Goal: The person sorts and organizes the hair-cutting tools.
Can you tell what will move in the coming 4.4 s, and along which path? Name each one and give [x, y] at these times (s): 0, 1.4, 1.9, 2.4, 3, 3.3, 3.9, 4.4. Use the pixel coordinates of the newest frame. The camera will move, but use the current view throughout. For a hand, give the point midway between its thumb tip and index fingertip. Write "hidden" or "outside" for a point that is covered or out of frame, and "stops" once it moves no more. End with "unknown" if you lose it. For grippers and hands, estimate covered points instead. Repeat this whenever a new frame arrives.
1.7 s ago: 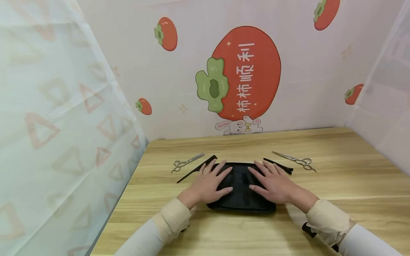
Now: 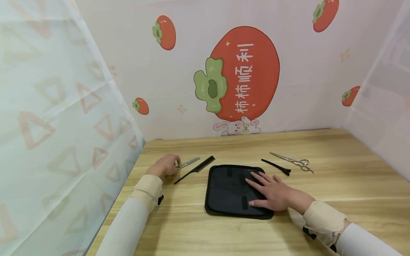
silver thinning scissors: [183, 165] [177, 173] [176, 168] [186, 167] [208, 170] [218, 173] [231, 178] [236, 180]
left hand: [175, 170] [166, 179] [164, 174] [172, 172] [195, 176] [206, 179] [225, 189] [237, 195]

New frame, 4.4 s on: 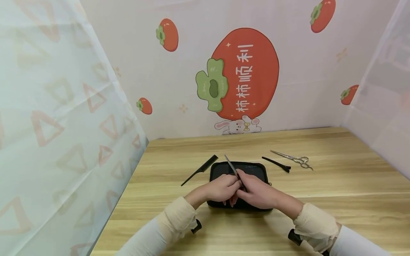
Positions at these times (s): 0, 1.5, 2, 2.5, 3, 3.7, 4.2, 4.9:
silver thinning scissors: [237, 175] [258, 171] [254, 170] [249, 167] [242, 168] stops
left hand: [238, 190] [215, 184] stops
right hand: [229, 183] [259, 172] [255, 169] [249, 170] [242, 170] [245, 171] [252, 171] [250, 173]

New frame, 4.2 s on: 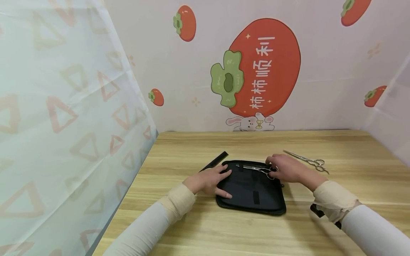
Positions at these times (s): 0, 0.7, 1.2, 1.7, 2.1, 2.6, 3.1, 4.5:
silver thinning scissors: [256, 169] [251, 167] [252, 166] [249, 167] [246, 166] [245, 165] [244, 166] [253, 168]
right hand: [265, 171] [263, 173] [261, 172] [259, 172] [257, 171] [254, 170] [252, 170] [280, 166]

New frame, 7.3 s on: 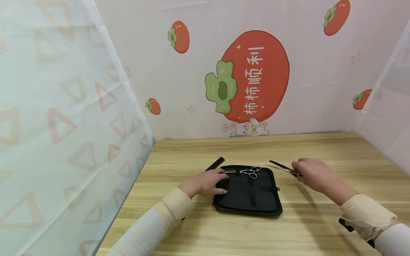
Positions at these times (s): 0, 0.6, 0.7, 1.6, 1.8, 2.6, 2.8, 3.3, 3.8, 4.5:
silver hair-cutting scissors: [290, 171] [268, 177] [265, 179] [248, 182] [250, 182] [243, 176] [239, 176] [235, 171] [230, 173] [229, 178]
left hand: [226, 186] [241, 181] [241, 183] [250, 189] [252, 189] [244, 178] [236, 182] [228, 177] [222, 177] [221, 180]
right hand: [295, 178] [275, 182] [272, 183] [255, 184] [252, 185] [251, 184] [255, 182] [263, 179] [262, 183] [261, 182]

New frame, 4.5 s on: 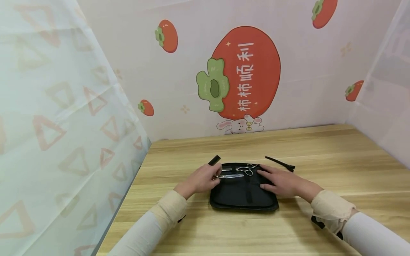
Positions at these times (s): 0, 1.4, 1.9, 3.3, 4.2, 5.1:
silver hair-cutting scissors: [224, 176] [230, 176] [234, 176] stops
left hand: [216, 179] [226, 180] [229, 179] [224, 182] [228, 180] [220, 181]

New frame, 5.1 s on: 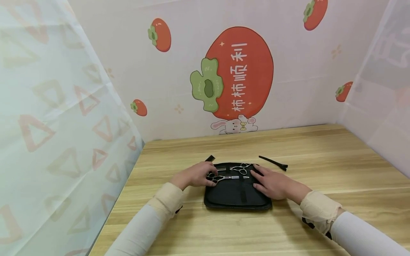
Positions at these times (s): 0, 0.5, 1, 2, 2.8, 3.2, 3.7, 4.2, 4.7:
silver hair-cutting scissors: [230, 178] [233, 178] [234, 177] [238, 177] stops
black tail comb: [207, 161] [207, 161] [207, 161] [207, 161] [199, 169] [197, 170] [197, 171] [195, 171] [200, 169]
left hand: [214, 182] [221, 182] [223, 181] [227, 181] [201, 174] [190, 175] [185, 178] [183, 176] [189, 175]

